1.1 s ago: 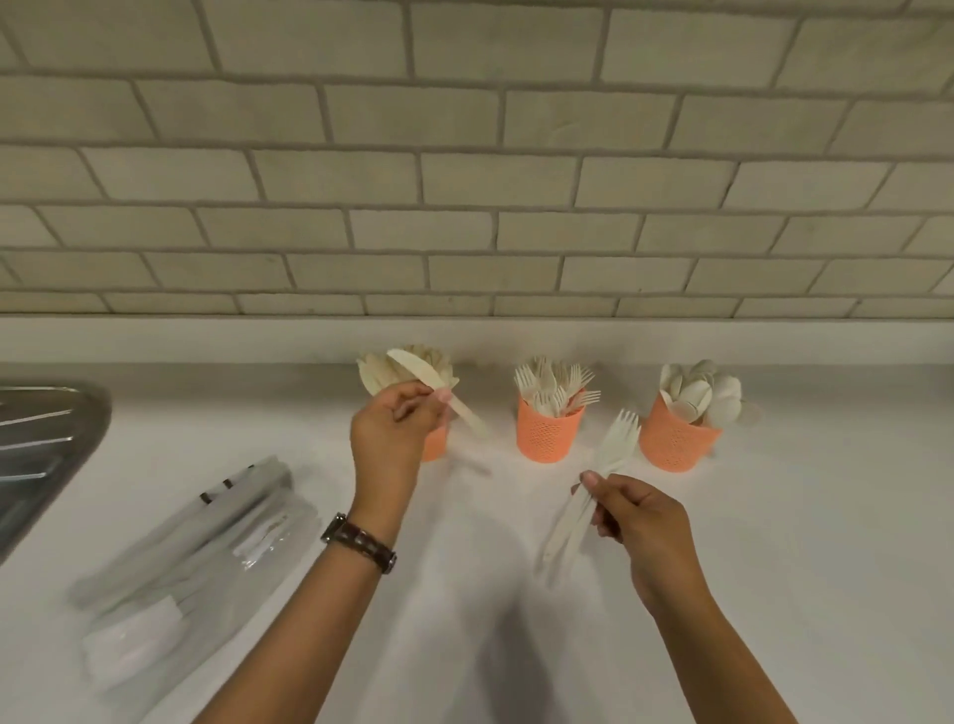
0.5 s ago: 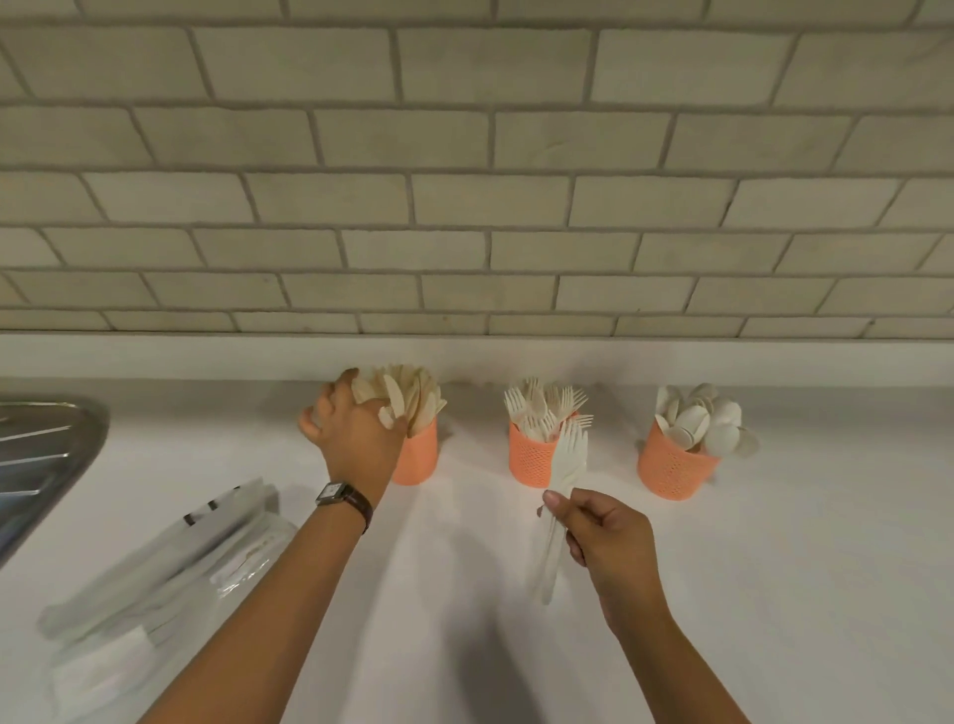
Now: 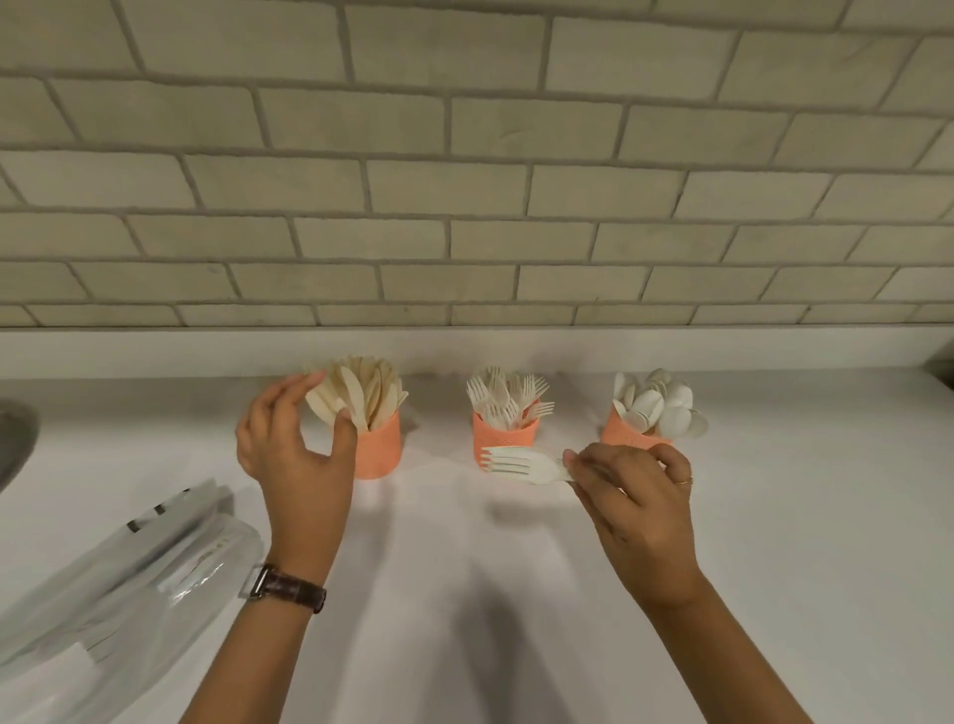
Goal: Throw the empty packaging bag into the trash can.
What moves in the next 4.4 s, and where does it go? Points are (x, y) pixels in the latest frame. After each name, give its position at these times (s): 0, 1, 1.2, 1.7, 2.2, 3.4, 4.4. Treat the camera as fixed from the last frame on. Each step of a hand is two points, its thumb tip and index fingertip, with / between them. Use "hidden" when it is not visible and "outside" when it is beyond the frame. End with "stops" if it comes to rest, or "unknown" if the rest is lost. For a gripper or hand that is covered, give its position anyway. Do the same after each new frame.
bunch of white disposable forks: (574, 472) (538, 389) (527, 408) hidden hidden hidden hidden
empty clear plastic packaging bag: (112, 620) (112, 620) (112, 620) (112, 620) (116, 616) outside outside
left hand: (342, 411)/(321, 375) (280, 477)/(305, 451) (266, 504)/(294, 480) (150, 566)/(173, 549) outside outside outside
right hand: (582, 465)/(577, 447) (532, 390)/(533, 406) (517, 419)/(525, 426) (413, 484)/(431, 449) outside/(84, 532) outside outside

